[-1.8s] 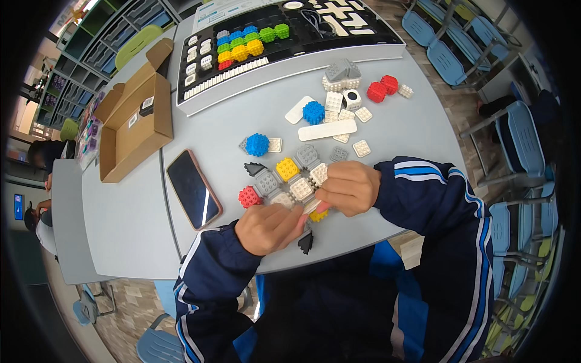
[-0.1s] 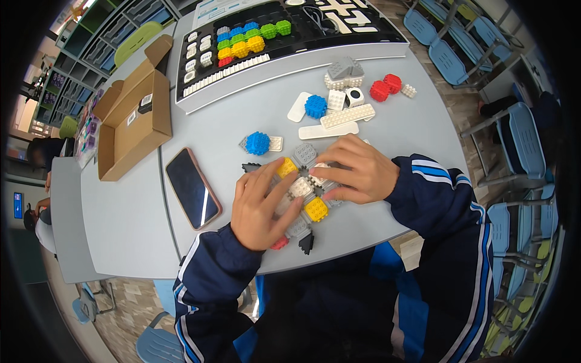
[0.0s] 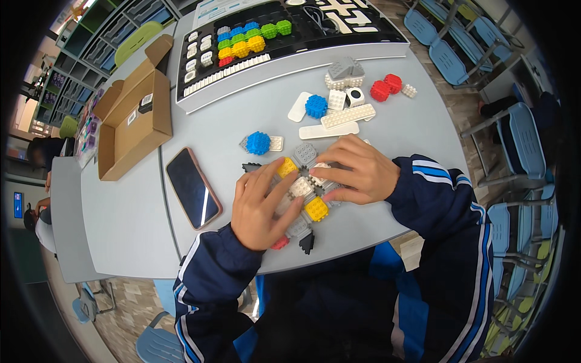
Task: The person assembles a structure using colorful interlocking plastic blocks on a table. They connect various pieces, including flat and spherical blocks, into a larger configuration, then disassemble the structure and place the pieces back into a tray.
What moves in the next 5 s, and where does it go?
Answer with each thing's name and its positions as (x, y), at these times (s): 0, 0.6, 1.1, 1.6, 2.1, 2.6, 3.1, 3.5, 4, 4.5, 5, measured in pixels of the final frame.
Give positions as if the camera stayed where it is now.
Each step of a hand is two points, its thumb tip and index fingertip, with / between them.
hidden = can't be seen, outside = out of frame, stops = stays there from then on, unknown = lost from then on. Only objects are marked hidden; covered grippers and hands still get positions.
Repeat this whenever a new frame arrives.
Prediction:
gray, white and yellow block assembly: (300, 188) (307, 178) (306, 178) (303, 166) (303, 166) (304, 168) stops
black wedge block: (307, 242) (349, 215) (353, 202) (358, 178) stops
black wedge block: (251, 168) hidden hidden hidden hidden hidden hidden hidden hidden hidden (267, 217)
red studded block: (281, 243) (322, 234) (334, 227) (344, 206) stops
red studded block: hidden hidden (285, 230) (296, 220) (300, 222) stops
gray square connector: hidden (340, 212) (345, 201) (348, 177) stops
left hand: (295, 201)/(295, 174) (289, 195)/(289, 172) (279, 186)/(275, 172) (294, 206)/(273, 162) (288, 228)/(289, 178) (287, 231)/(293, 184) (287, 233)/(296, 185) (286, 236)/(295, 185) (286, 237)/(295, 186) (285, 237)/(295, 187) (281, 235)/(292, 190)
right hand: (328, 197)/(318, 175) (333, 167)/(327, 144) (358, 216)/(360, 180) (357, 201)/(349, 169) (358, 193)/(341, 166) stops

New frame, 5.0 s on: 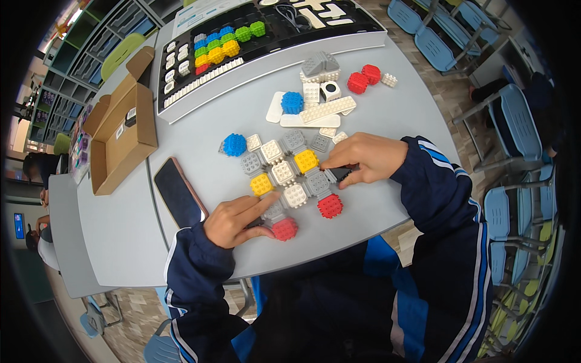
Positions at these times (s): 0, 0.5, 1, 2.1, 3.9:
black wedge block: (341, 172) (346, 166) (340, 150) (345, 139) (346, 135)
gray square connector: (330, 176) (335, 169) (332, 155) (334, 142) (339, 132)
right hand: (346, 190)/(324, 169) (345, 184)/(330, 166) (338, 168)/(320, 152) (343, 154)/(324, 136) (332, 147)/(340, 130)

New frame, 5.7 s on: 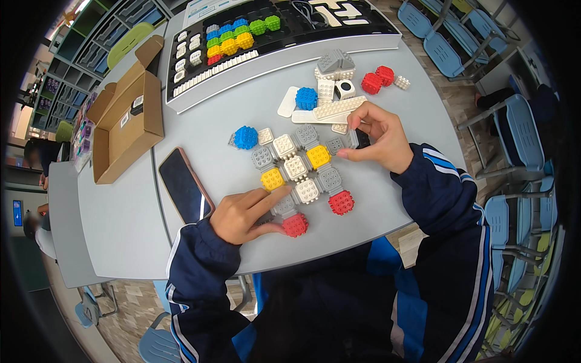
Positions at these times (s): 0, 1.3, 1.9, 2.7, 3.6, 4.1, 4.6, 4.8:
black wedge block: hidden (264, 218) (264, 219) (267, 220) (268, 222) (259, 222) (294, 236) (303, 239)
gray square connector: (353, 139) (353, 142) (348, 135) hidden (336, 146) stops
gray square connector: hidden hidden hidden hidden hidden (271, 216) (308, 233) (319, 238)
right hand: (342, 156)/(352, 129) (344, 152)/(358, 138) (341, 144)/(352, 129) (334, 209)/(320, 171) (329, 211)/(297, 192) (331, 211)/(299, 190) (312, 254)/(315, 213) (307, 263)/(316, 219)

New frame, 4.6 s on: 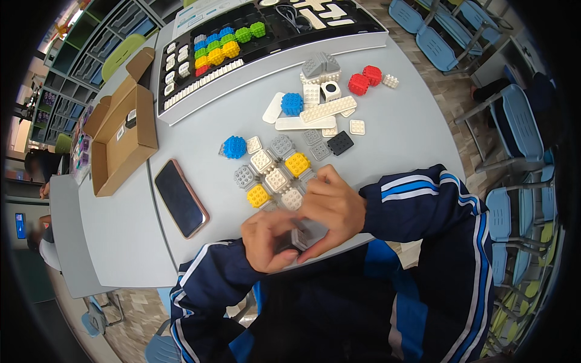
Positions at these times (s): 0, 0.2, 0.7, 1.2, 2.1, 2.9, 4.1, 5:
black wedge block: (285, 242) (294, 245) (296, 242) (301, 247) (310, 253) (310, 260) (268, 219) (234, 124)
red studded block: (325, 210) (325, 210) (325, 210) (325, 210) (325, 210) (325, 210) (325, 210) (321, 221)
gray square connector: (299, 239) (310, 243) (310, 241) (314, 250) (318, 253) (318, 258) (330, 188) hidden
left hand: (297, 254)/(287, 212) (308, 263)/(299, 213) (311, 258)/(294, 207) (307, 244)/(313, 221) (307, 246)/(325, 237) (311, 251)/(327, 242) (257, 217)/(258, 193) (261, 186)/(261, 160)
right hand: (303, 259)/(305, 219) (300, 267)/(306, 224) (302, 269)/(308, 227) (305, 271)/(319, 234) (303, 269)/(323, 238) (303, 270)/(324, 244) (308, 204)/(326, 179) (309, 207)/(293, 187)

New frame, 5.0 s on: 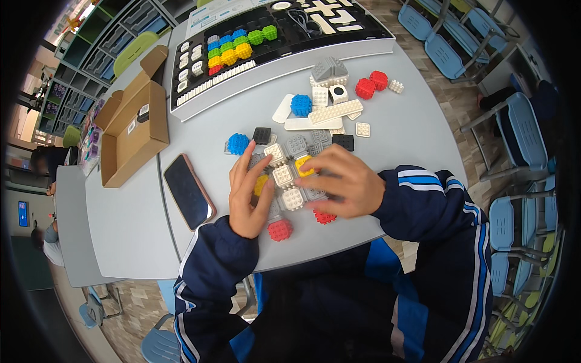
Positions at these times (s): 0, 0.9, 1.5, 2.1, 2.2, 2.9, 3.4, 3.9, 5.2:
gray, white and yellow block assembly: (283, 176) (272, 184) (276, 186) (276, 188) (276, 188) (267, 188) (276, 192) (281, 194) (260, 185)
black wedge block: (343, 142) (343, 142) (343, 142) (343, 142) (343, 142) (350, 121) (351, 126) stops
red studded block: (325, 215) (321, 183) (325, 189) (327, 195) (329, 195) (323, 150) (321, 155) (316, 156) (322, 147)
red studded block: (280, 230) (307, 229) (307, 234) (304, 238) (299, 239) (308, 228) (313, 235) (318, 238) (308, 214)
long smooth white plate: (313, 123) (313, 123) (313, 123) (313, 123) (313, 123) (292, 120) stops
gray square connector: hidden (309, 179) (313, 182) (314, 188) (312, 190) (304, 176) (315, 184) (323, 187) hidden
left hand: (269, 184)/(269, 158) (280, 209)/(293, 178) (283, 211)/(301, 180) (281, 217)/(302, 187) (280, 218)/(301, 187) (286, 209)/(292, 178) (293, 218)/(300, 186) (299, 222)/(307, 190) (283, 203)/(281, 172)
right hand: (313, 204)/(299, 184) (313, 198)/(319, 173) (319, 203)/(329, 181) (323, 208)/(331, 185) (325, 208)/(324, 183) (314, 197)/(309, 156) (318, 202)/(325, 179) (321, 198)/(324, 180) (309, 216)/(305, 189)

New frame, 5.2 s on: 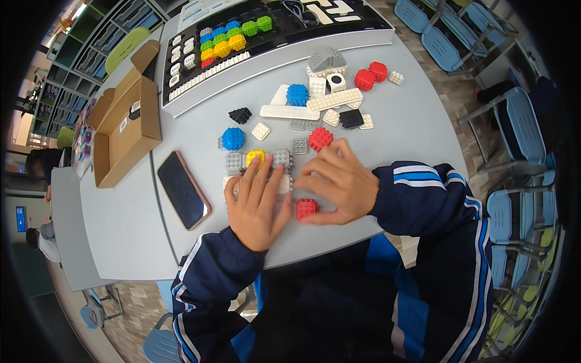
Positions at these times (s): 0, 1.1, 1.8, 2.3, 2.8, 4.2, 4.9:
red studded block: (307, 211) (312, 216) (314, 218) (307, 166) (307, 158) stops
left hand: (281, 198)/(278, 167) (291, 210)/(301, 183) (286, 214)/(300, 188) (276, 205)/(284, 175) (275, 203)/(285, 184) (300, 212)/(297, 176) (296, 215)/(300, 178)
right hand: (308, 212)/(304, 184) (312, 227)/(312, 203) (315, 233)/(313, 208) (313, 182)/(293, 164) (310, 207)/(295, 184) (315, 209)/(309, 199) (318, 194)/(312, 193)

